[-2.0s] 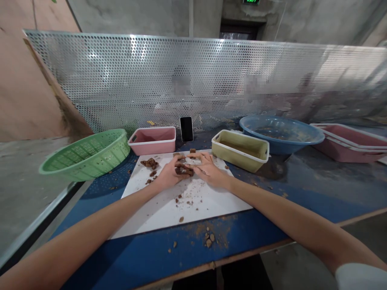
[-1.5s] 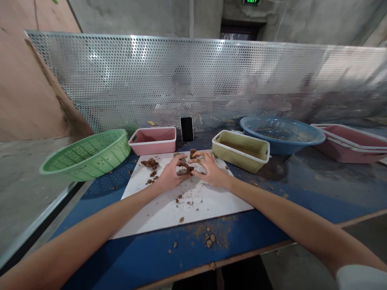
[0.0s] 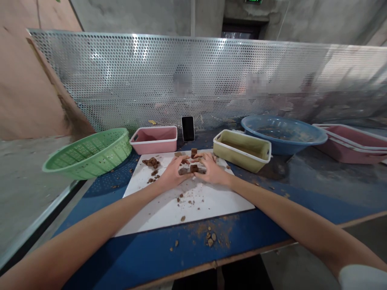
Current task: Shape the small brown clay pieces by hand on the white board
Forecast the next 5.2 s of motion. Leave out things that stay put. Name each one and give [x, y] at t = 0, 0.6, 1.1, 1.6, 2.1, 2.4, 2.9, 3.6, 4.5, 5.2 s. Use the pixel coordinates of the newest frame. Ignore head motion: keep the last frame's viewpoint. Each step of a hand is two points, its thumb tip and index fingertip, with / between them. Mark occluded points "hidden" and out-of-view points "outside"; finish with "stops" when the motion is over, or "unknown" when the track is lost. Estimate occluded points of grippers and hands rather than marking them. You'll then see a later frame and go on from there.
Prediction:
left hand: [194, 174]/[190, 158] [194, 174]/[191, 159] [194, 174]/[191, 159] [195, 174]/[190, 160] [195, 175]/[192, 159] [194, 174]/[195, 160] [193, 174]/[197, 163] [195, 173]/[192, 158] stops
right hand: [194, 172]/[192, 164] [198, 169]/[194, 176] [197, 168]/[190, 172] [197, 168]/[190, 172] [202, 158]/[194, 160] [196, 164]/[194, 161] [194, 174]/[196, 168] [199, 166]/[195, 167] [198, 167]/[193, 171] [198, 167]/[193, 170]

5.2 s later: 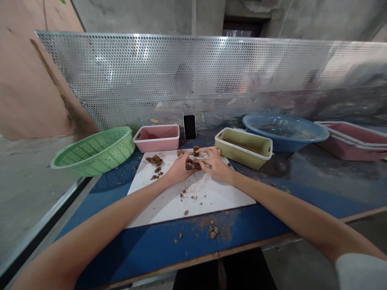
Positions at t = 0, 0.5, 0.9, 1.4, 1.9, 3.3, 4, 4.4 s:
brown clay cube: [198, 166] [198, 165] [192, 161] [188, 166] stops
left hand: [198, 170]/[196, 156] [197, 169]/[198, 155] [193, 164]/[194, 149] [192, 169]/[194, 155] [183, 160]/[186, 161] [172, 163]/[179, 161] [155, 162]/[158, 159] [157, 163]/[162, 158]
right hand: [200, 164]/[195, 167] [205, 155]/[199, 159] [205, 154]/[199, 158] [205, 156]/[200, 162] [201, 161]/[196, 164] [196, 169]/[189, 153] [196, 170]/[188, 156] [196, 170]/[188, 161]

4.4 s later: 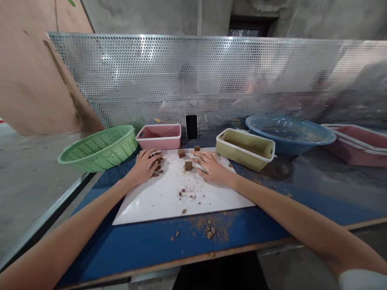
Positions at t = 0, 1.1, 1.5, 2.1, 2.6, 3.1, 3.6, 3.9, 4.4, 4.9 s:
left hand: [157, 162]/[163, 157] [156, 162]/[160, 159] [155, 162]/[160, 158] [155, 162]/[159, 158] [156, 163]/[161, 160] [156, 164]/[162, 160] [156, 164]/[162, 160] [157, 167]/[163, 166] [156, 164]/[162, 162] [156, 164]/[161, 161]

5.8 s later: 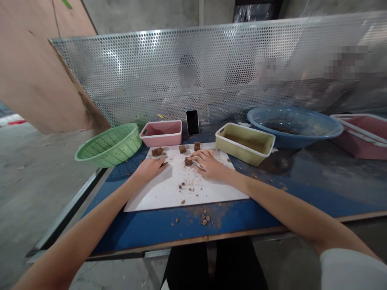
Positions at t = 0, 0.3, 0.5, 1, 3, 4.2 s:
handful of brown clay scraps: [163, 164] [163, 164] [159, 163] [150, 159] [144, 162] [150, 156]
left hand: [167, 163]/[164, 162] [166, 163]/[163, 167] [161, 150]/[155, 159] [154, 148]/[148, 154] [144, 153]/[144, 149] [154, 150]/[155, 143]
right hand: [194, 167]/[188, 160] [194, 167]/[188, 160] [194, 167]/[188, 160] [194, 167]/[188, 160] [165, 171]/[163, 170] [172, 163]/[168, 162]

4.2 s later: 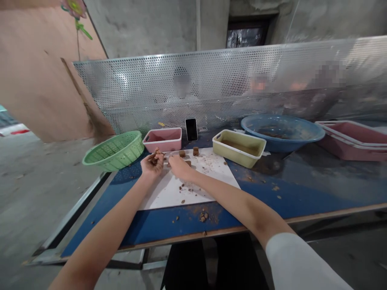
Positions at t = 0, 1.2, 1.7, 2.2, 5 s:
handful of brown clay scraps: [153, 160] [161, 163] [161, 163] [160, 164] hidden
left hand: [156, 155]/[157, 148] [163, 154]/[161, 156] unknown
right hand: [173, 166]/[170, 166] [163, 164]/[162, 157] unknown

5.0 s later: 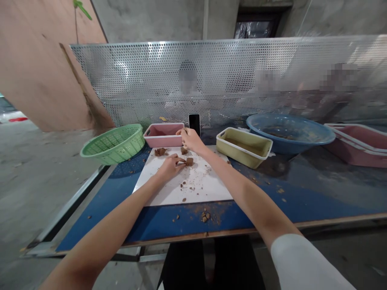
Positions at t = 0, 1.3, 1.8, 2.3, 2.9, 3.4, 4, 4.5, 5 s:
handful of brown clay scraps: hidden [172, 156] [173, 154] [178, 147] [185, 140] [190, 136] stops
right hand: [179, 131]/[178, 134] [166, 141]/[172, 150] [169, 144]/[167, 145] [173, 130]/[176, 144] [183, 127]/[183, 139] [192, 124]/[190, 133] [182, 132]/[179, 128] [186, 126]/[183, 131] [185, 126]/[183, 131]

